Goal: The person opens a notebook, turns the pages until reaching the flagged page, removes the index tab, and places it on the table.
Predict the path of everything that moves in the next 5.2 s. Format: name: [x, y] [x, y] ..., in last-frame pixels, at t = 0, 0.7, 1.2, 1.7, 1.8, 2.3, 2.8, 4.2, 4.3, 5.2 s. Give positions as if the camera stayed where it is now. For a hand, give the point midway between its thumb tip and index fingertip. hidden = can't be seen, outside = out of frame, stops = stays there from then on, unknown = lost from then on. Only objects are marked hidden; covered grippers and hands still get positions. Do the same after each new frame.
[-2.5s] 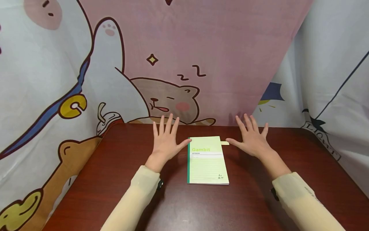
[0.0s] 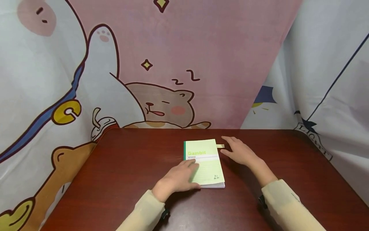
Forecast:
green-covered lined notebook: [204, 163] [202, 163] [194, 161] [184, 162] stops
left hand: [204, 175] [192, 167] [175, 163] [181, 173] [185, 172] [194, 171] [184, 165] [153, 161] [152, 162] [151, 167]

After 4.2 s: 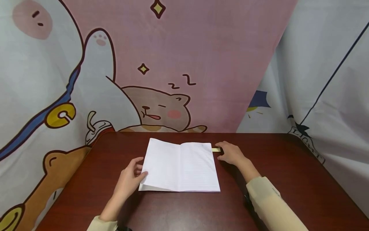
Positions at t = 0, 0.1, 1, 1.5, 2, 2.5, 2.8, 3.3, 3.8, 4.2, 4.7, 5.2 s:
right hand: [221, 152] [221, 151] [221, 151] [211, 146] [211, 146] [212, 143] [211, 144] [210, 145] [207, 142] [201, 141] [196, 141] [190, 145]

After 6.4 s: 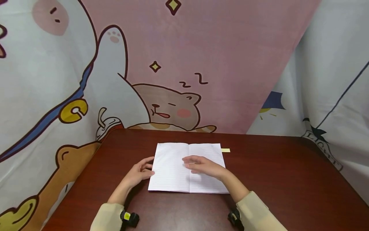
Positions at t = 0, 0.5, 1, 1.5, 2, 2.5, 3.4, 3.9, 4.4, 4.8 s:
right hand: [188, 163] [197, 154] [207, 146] [220, 143] [223, 146] [225, 146] [225, 152] [225, 150] [224, 153] [225, 150]

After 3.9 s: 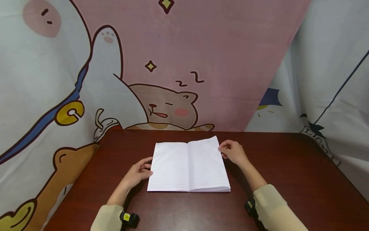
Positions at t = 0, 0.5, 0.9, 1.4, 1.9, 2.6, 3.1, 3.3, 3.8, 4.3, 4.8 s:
right hand: [224, 148] [223, 151] [223, 148] [220, 147] [215, 141] [191, 160] [188, 170] [187, 171] [194, 163] [207, 152] [222, 146]

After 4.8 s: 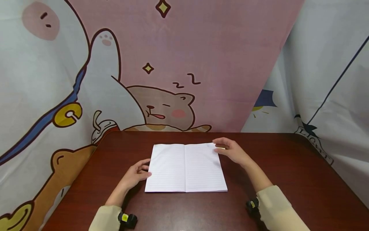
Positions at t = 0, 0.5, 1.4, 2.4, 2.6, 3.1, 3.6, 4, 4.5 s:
right hand: [219, 146] [222, 151] [221, 151] [221, 152] [219, 150] [213, 145] [211, 140] [205, 142] [196, 148]

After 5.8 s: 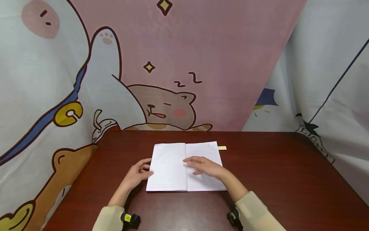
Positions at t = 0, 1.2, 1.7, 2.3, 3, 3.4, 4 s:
right hand: [190, 164] [221, 145] [222, 148] [222, 148] [223, 147] [221, 149] [220, 151]

